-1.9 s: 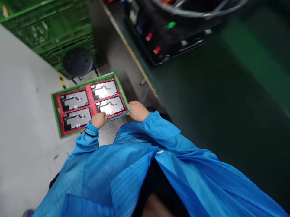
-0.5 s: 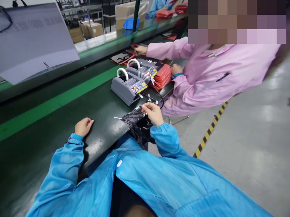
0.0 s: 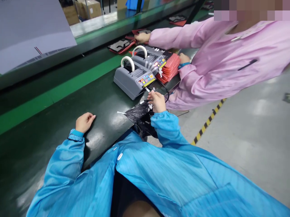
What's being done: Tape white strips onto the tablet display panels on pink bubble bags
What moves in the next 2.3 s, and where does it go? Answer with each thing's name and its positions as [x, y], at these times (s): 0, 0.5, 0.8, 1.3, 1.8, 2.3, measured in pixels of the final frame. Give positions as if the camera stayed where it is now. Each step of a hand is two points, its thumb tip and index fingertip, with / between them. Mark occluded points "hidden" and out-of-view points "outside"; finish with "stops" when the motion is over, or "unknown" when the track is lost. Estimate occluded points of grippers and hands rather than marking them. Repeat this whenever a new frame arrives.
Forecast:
white tape strip: [148, 90] [147, 89] [147, 89] [157, 88] [140, 95] [118, 106]
right hand: [148, 89]/[149, 95] [146, 87]/[148, 93] [148, 85]/[149, 93] [157, 89]/[158, 93] [141, 96]/[142, 98] [118, 114]/[121, 109]

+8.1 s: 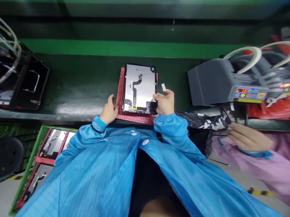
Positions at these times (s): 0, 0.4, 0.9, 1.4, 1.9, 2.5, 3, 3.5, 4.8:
white tape strip: hidden [162, 90] [157, 87] [140, 86] [138, 87] hidden hidden hidden hidden
white tape strip: hidden hidden hidden hidden hidden hidden [236, 105] [259, 111] [181, 81]
left hand: [117, 107]/[113, 96] [120, 112]/[120, 104] [132, 97]/[135, 96] [139, 94]/[138, 89] [136, 100]/[139, 91] [135, 101]/[140, 90] [138, 94]/[141, 87] [148, 87]/[148, 82] [162, 92]/[153, 94]

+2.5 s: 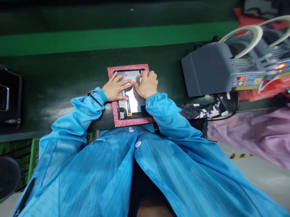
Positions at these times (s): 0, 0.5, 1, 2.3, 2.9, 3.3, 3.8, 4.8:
white tape strip: hidden [231, 94] [254, 98] [176, 76] [158, 81] [157, 83] [152, 86] [144, 91]
white tape strip: hidden hidden hidden [159, 90] [147, 94] stops
left hand: [129, 101]/[132, 87] [131, 95]/[133, 85] [142, 86]/[140, 79] [156, 89]/[148, 92] [144, 93]/[140, 96] [143, 94]/[140, 97] [144, 89]/[138, 88] [144, 87]/[139, 91]
right hand: [132, 80]/[140, 77] [234, 93]/[217, 103] [265, 99]/[243, 104] [161, 88]/[176, 81] [149, 92]/[158, 85] [149, 93]/[158, 86] unknown

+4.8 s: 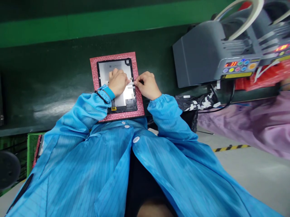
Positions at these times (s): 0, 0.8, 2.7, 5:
white tape strip: [131, 83] [50, 78] stops
white tape strip: hidden hidden [225, 82] [273, 108]
left hand: [130, 79]/[126, 83] [130, 85]/[128, 83] [78, 83]/[74, 79] outside
right hand: [133, 81]/[134, 83] [138, 90]/[132, 85] [220, 87]/[212, 96] [269, 109]/[262, 113]

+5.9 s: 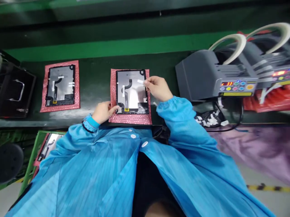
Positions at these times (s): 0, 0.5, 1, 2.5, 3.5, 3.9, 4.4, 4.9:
white tape strip: [140, 81] [131, 82] hidden hidden hidden hidden hidden hidden
white tape strip: hidden hidden hidden [204, 100] [147, 92] stops
white tape strip: hidden hidden hidden [247, 99] [162, 81] [158, 80] [157, 81] [154, 82]
left hand: [116, 107]/[113, 108] [127, 86]/[128, 85] [132, 92]/[130, 85] [155, 93]/[154, 90] [144, 91]/[141, 93] [143, 90]/[140, 93] [144, 91]/[140, 93] [142, 82]/[140, 82]
right hand: [142, 82]/[144, 86] [133, 82]/[134, 84] [138, 83]/[143, 84] [211, 100]/[232, 105] [147, 91]/[160, 86] [146, 92]/[157, 84] [147, 92]/[156, 85] [149, 87]/[156, 83]

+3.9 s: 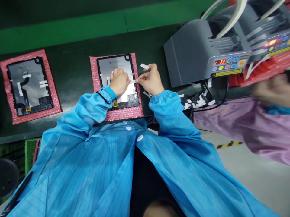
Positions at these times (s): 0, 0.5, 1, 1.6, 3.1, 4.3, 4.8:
display panel on pink bubble bag: [116, 86] [116, 86] [116, 86] [116, 86] [116, 86] [115, 87] [70, 86]
white tape strip: hidden hidden hidden hidden hidden [112, 73] [61, 71]
white tape strip: [133, 81] [133, 83] [133, 83] [133, 83] [133, 83] [127, 85] [81, 83]
white tape strip: [145, 66] [144, 67] [140, 69] [132, 77] [132, 80] [127, 82] [80, 79]
left hand: [130, 80]/[127, 83] [131, 81]/[128, 83] [127, 71]/[125, 70] [129, 76]/[127, 78] [129, 82]/[126, 80] [96, 86]/[90, 86] [43, 87]/[42, 86]
right hand: [134, 81]/[144, 71] [134, 82]/[143, 72] [136, 75]/[143, 69] [135, 76]/[136, 77] [139, 88]/[134, 81] [124, 78]/[127, 75] [80, 76]/[81, 72]

